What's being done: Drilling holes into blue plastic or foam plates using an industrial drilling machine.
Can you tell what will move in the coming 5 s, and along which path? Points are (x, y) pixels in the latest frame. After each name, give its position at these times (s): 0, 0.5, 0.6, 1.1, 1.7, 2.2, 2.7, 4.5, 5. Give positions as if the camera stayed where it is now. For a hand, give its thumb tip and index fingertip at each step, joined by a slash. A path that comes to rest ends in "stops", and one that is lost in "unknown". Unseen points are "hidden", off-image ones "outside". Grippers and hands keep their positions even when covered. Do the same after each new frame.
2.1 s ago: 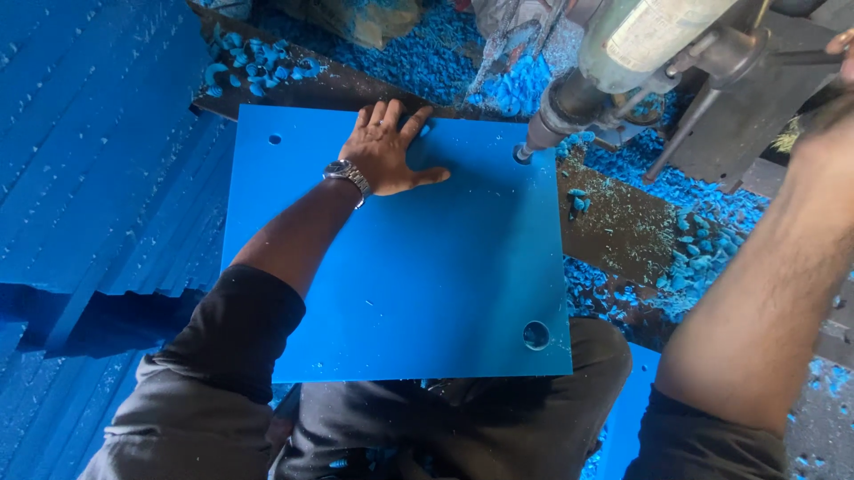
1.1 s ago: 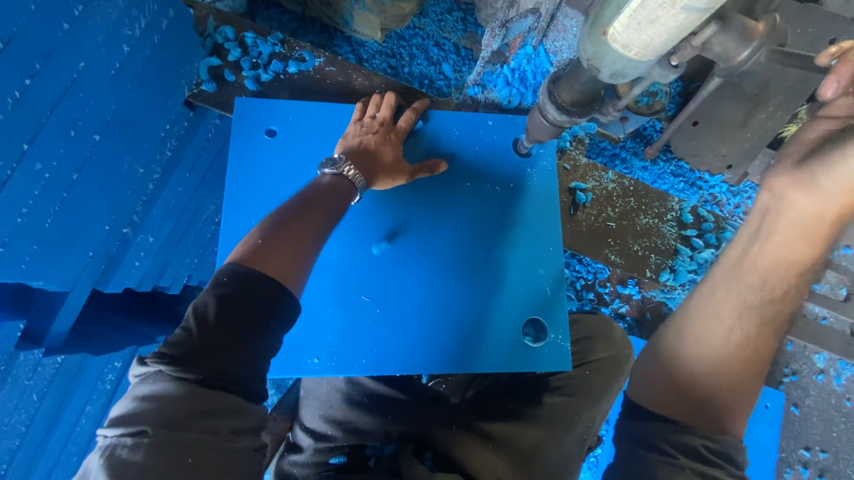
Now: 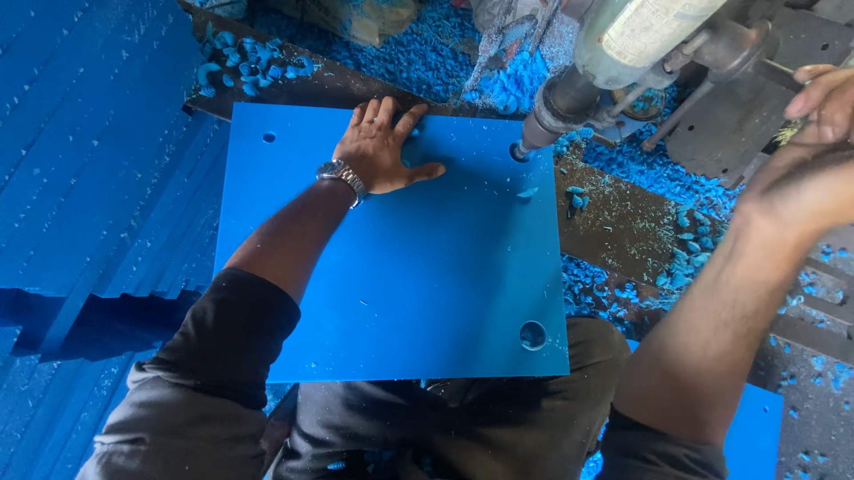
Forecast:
drill press spoked feed handle: (734, 52) (736, 48) (733, 57) (732, 54) (732, 52) (740, 49) (733, 53) (758, 51) (731, 60)
right hand: outside/(821, 129) outside/(818, 139) outside/(816, 136) outside/(814, 145) outside/(809, 160) (838, 124)/(799, 148) (830, 142)/(790, 164) outside (697, 164)/(652, 198)

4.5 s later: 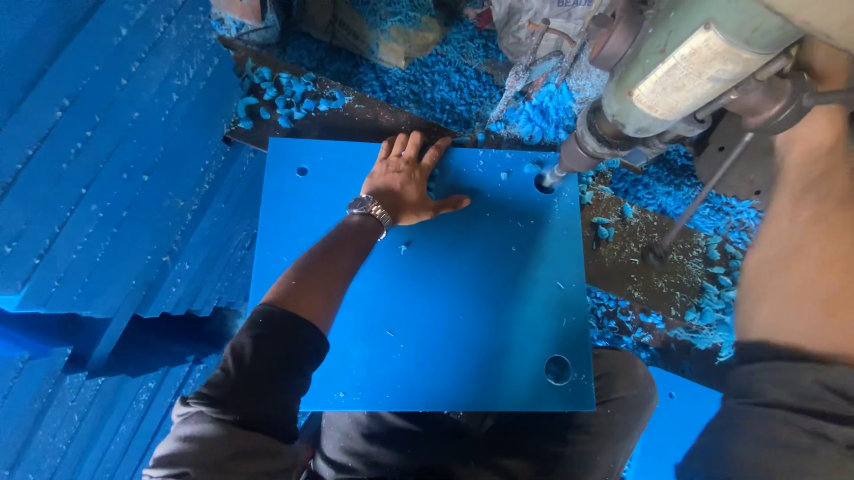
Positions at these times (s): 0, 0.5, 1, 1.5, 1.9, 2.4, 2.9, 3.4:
blue plastic plate with corner holes: (422, 276) (409, 274) (421, 263) (407, 297) (431, 292) (430, 278) stops
drill press spoked feed handle: (777, 103) (750, 110) (755, 102) (758, 97) (768, 93) (764, 91) (764, 93) (754, 83)
left hand: (467, 204)/(447, 133) (463, 209)/(451, 141) (591, 435)/(603, 397) outside (293, 467)/(285, 420) (262, 400)/(243, 367) (271, 411)/(246, 378) (272, 409)/(245, 371)
right hand: outside/(840, 6) (715, 207)/(668, 238) (722, 197)/(677, 222) (730, 192)/(684, 218) (739, 186)/(692, 212) (735, 187)/(687, 213) (735, 191)/(688, 216) (720, 159)/(664, 173)

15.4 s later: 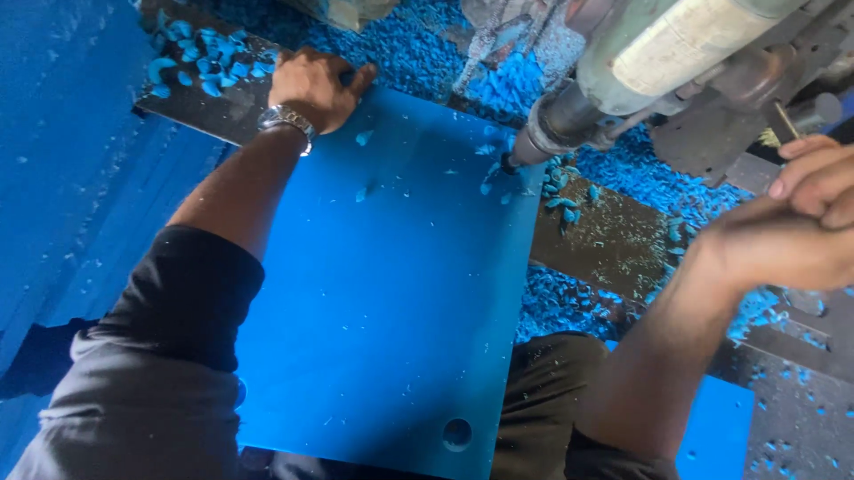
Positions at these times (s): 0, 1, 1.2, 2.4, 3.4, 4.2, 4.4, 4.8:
blue plastic plate with corner holes: (368, 276) (382, 290) (384, 292) (391, 341) stops
drill press spoked feed handle: (758, 79) hidden hidden (778, 87) stops
left hand: (369, 73)/(342, 79) (369, 84)/(345, 99) (372, 85)/(350, 95) (402, 169)/(395, 134) stops

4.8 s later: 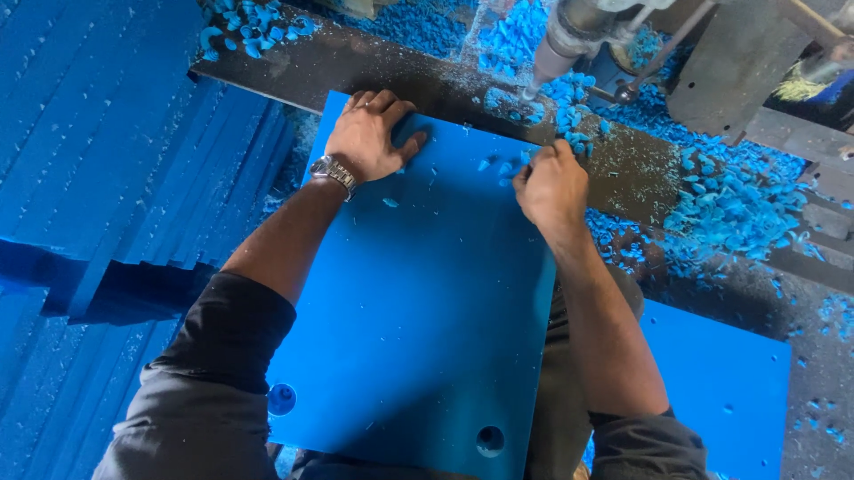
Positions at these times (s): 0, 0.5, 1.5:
left hand: (420, 139)/(409, 105) (421, 140)/(408, 104) (538, 327)/(541, 303)
right hand: (526, 169)/(538, 168) (568, 204)/(581, 198) (639, 328)/(622, 326)

